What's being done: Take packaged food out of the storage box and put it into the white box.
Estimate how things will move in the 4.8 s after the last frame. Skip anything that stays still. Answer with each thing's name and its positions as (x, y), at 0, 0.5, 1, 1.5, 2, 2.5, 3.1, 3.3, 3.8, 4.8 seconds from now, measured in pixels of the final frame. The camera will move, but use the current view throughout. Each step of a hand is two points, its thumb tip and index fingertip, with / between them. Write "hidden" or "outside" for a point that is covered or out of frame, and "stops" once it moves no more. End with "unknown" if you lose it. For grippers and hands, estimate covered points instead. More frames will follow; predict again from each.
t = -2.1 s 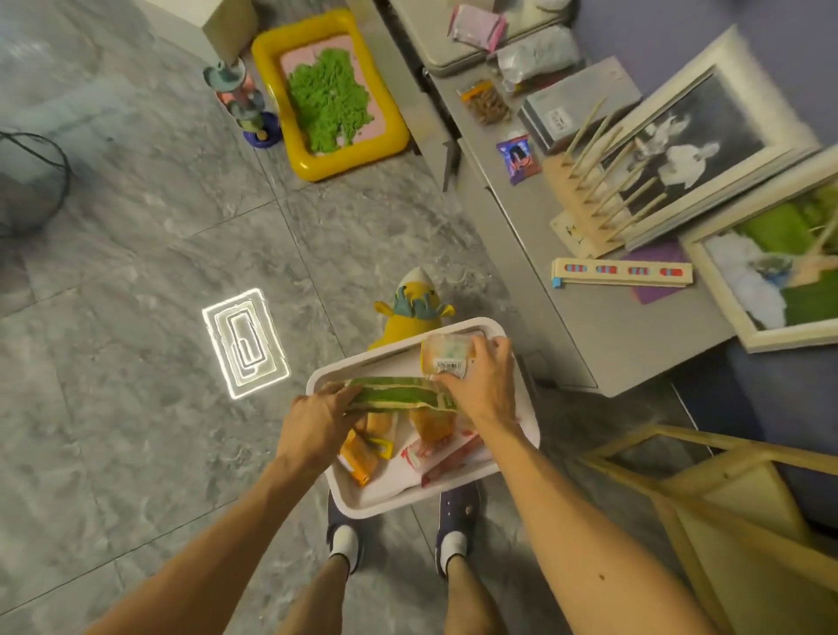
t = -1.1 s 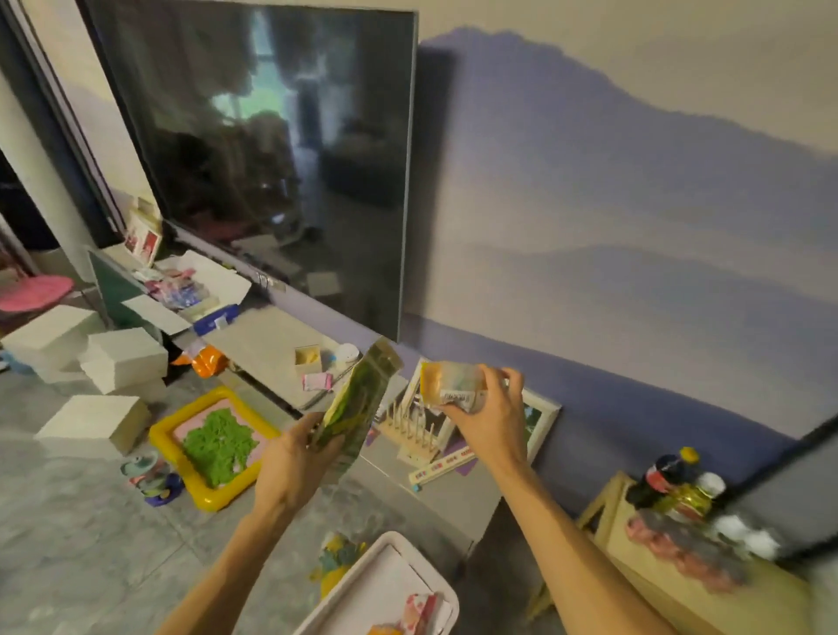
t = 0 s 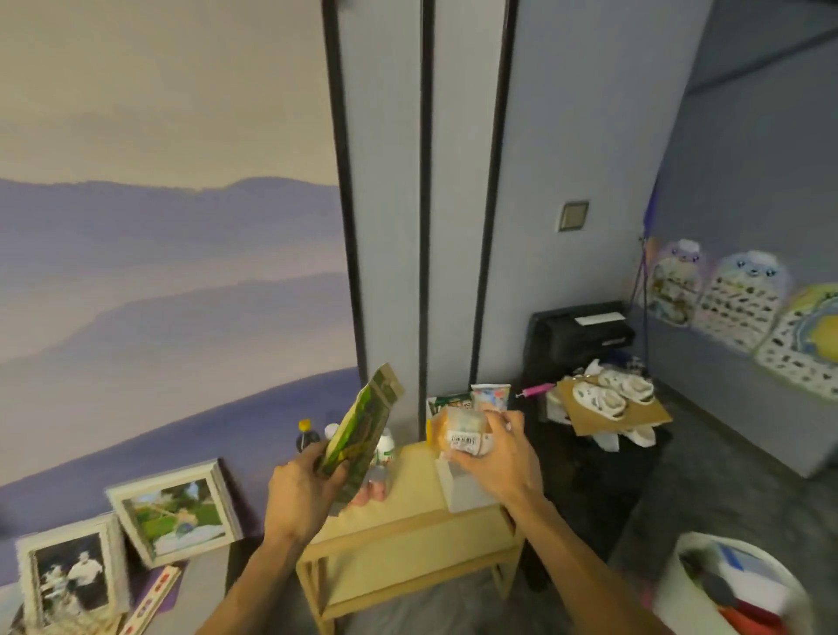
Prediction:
long green snack packet: (360, 433) (453, 408) (458, 393) (461, 422) (457, 429) (451, 440) stops
wrapped cake with barcode label: (461, 432) (514, 415) (497, 407) (487, 436) (489, 453) (488, 453) (488, 453) (488, 453) (488, 453) hidden
left hand: (344, 464)/(338, 453) (442, 426)/(433, 418) (454, 404)/(444, 401) (463, 440)/(449, 431) (458, 448)/(448, 440) (430, 372)/(400, 360) (342, 365)/(301, 363) (303, 407)/(247, 411) outside outside
right hand: (442, 451)/(480, 414) (502, 428)/(532, 406) (488, 416)/(512, 399) (485, 446)/(496, 420) (491, 458)/(497, 440) (464, 366)/(481, 358) (404, 346)/(429, 325) (380, 368)/(401, 349) (292, 558)/(311, 495) outside

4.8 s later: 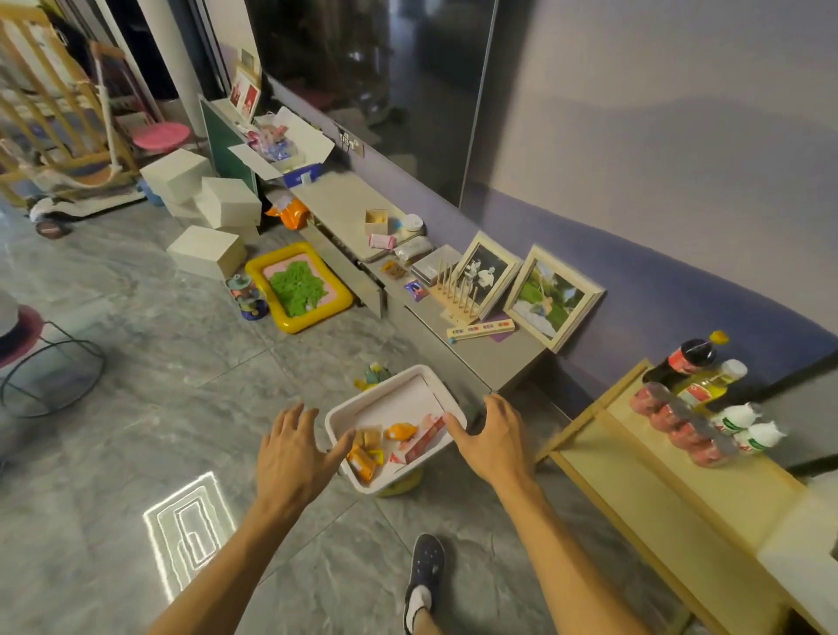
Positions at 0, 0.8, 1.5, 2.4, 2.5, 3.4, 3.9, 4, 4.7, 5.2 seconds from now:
yellow and clear bread packet: (371, 444) (375, 447) (375, 428) (433, 268) (462, 269) outside outside outside outside outside
small puffy orange snack packet: (402, 431) (398, 424) (408, 405) (500, 277) (540, 283) outside outside outside outside outside
left hand: (357, 427)/(316, 407) (384, 438)/(368, 411) (374, 421)/(368, 397) (430, 261)/(435, 218) (463, 262)/(471, 216) outside outside outside outside outside
right hand: (444, 410)/(487, 393) (387, 426)/(407, 415) (401, 408)/(409, 395) (486, 282)/(516, 261) (524, 289)/(557, 269) outside outside outside outside outside

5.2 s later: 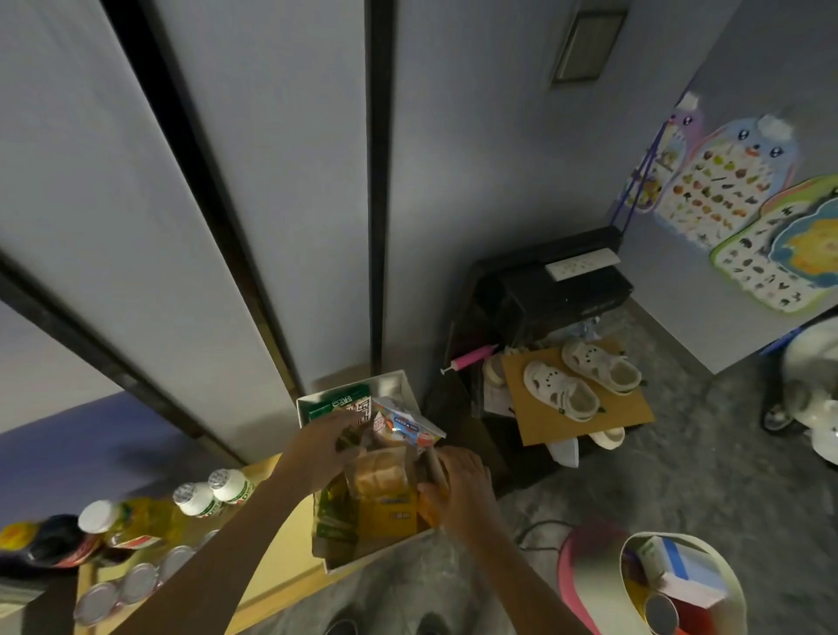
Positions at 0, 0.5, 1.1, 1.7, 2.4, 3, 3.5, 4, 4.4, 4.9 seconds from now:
left hand: (363, 444)/(368, 414) (280, 357)/(226, 309) (100, 419)/(44, 357) unknown
right hand: (419, 481)/(432, 452) (394, 362)/(452, 308) (269, 390)/(357, 314) outside unknown

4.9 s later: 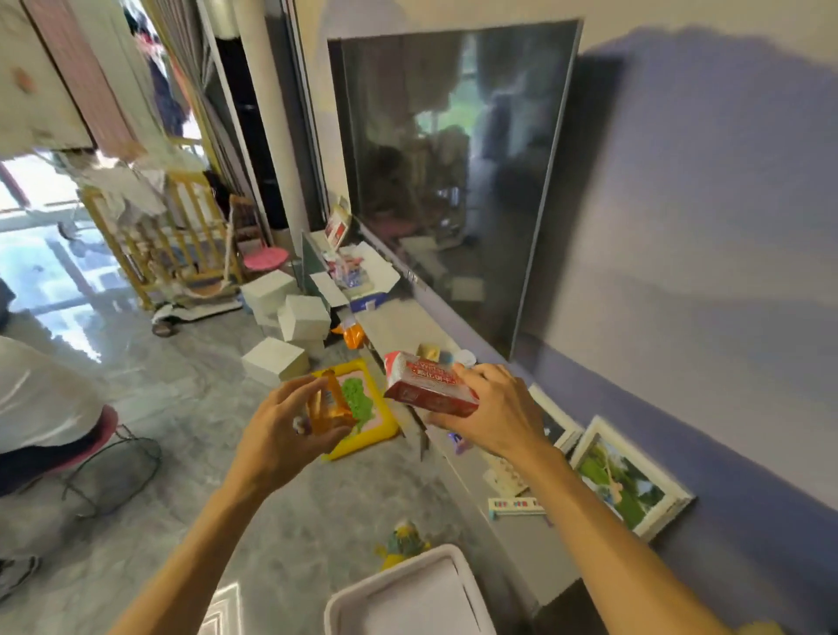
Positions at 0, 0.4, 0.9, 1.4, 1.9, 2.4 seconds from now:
small flat orange snack packet: (329, 403) (395, 398) (643, 506) outside hidden outside
red and white wafer pack: (429, 385) (500, 413) (830, 613) hidden hidden hidden
left hand: (348, 432)/(329, 379) (410, 434)/(410, 373) (665, 565)/(664, 460) outside unknown
right hand: (426, 414)/(454, 361) (487, 445)/(540, 385) outside unknown

